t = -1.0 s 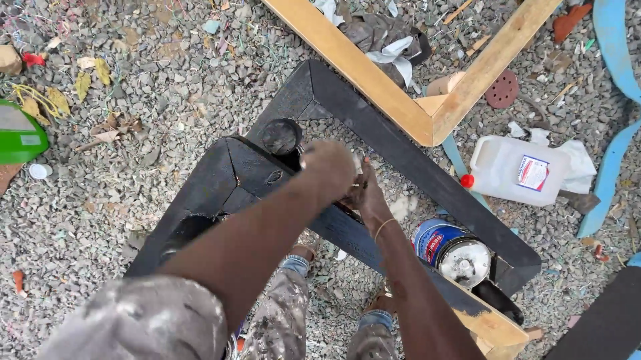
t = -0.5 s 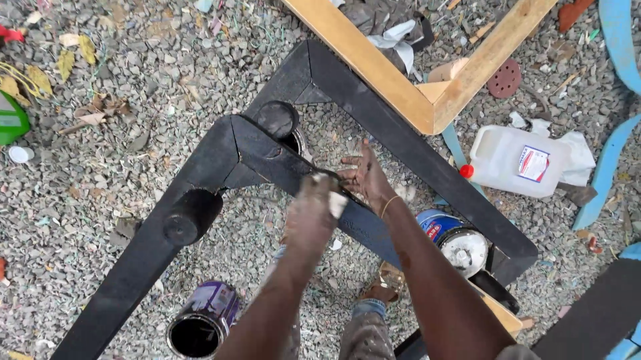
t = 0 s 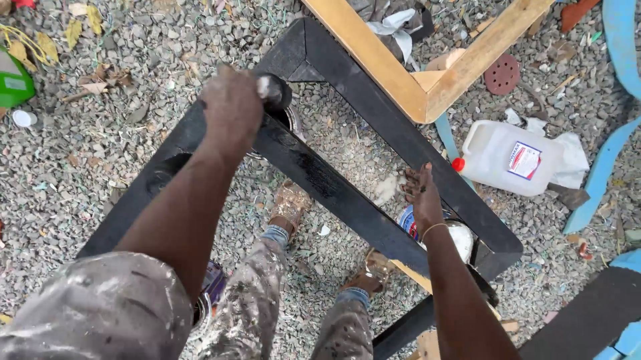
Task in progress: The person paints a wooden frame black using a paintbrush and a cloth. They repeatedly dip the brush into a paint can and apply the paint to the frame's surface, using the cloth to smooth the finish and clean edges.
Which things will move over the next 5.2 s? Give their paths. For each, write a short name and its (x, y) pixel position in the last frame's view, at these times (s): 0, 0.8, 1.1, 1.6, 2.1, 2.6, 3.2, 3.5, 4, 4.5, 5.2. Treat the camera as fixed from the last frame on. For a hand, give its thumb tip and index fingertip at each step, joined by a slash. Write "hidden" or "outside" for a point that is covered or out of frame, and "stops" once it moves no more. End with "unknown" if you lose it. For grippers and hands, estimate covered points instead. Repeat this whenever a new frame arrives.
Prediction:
paint-soaked white cloth: (262, 88) (273, 177) (234, 251) (184, 346) (191, 301) (255, 253) (259, 162) (363, 247) (283, 185) (433, 304) (480, 325)
left hand: (253, 121)/(259, 106) (277, 191)/(283, 180) (414, 302)/(412, 307) (189, 337)/(186, 338) (197, 300)/(197, 298) (238, 255)/(257, 254) (270, 164)/(265, 173) (360, 238)/(359, 234) (288, 186)/(302, 196) (409, 291)/(413, 293) (458, 328)/(476, 313)
right hand: (427, 164)/(408, 166) (433, 208)/(419, 206) (415, 227)/(407, 223) (224, 305)/(237, 308) (216, 306)/(225, 307) (285, 251)/(282, 250) (352, 245)/(344, 240) (396, 234)/(386, 231) (429, 232)/(415, 230) (487, 267)/(472, 262) (524, 325)/(509, 319)

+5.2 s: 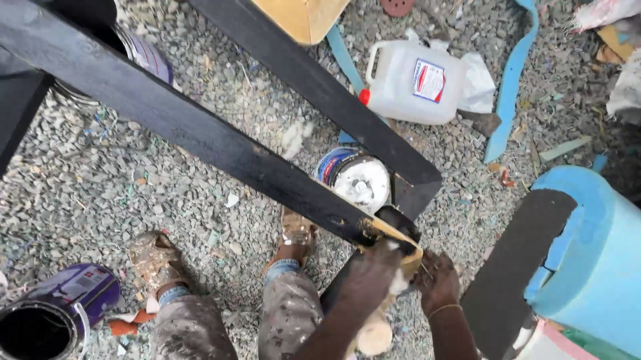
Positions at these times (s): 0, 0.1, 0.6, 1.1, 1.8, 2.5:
paint-soaked white cloth: (397, 262) (335, 245) (426, 277) (441, 282) (393, 274) (285, 184)
left hand: (374, 271)/(391, 250) (318, 257)/(338, 230) (408, 283)/(422, 260) (404, 285)/(417, 259) (372, 284)/(390, 270) (284, 201)/(297, 170)
right hand: (445, 255)/(431, 252) (441, 256)/(432, 252) (462, 266)/(438, 263) (461, 272)/(437, 264) (462, 262)/(444, 256) (457, 264)/(441, 257)

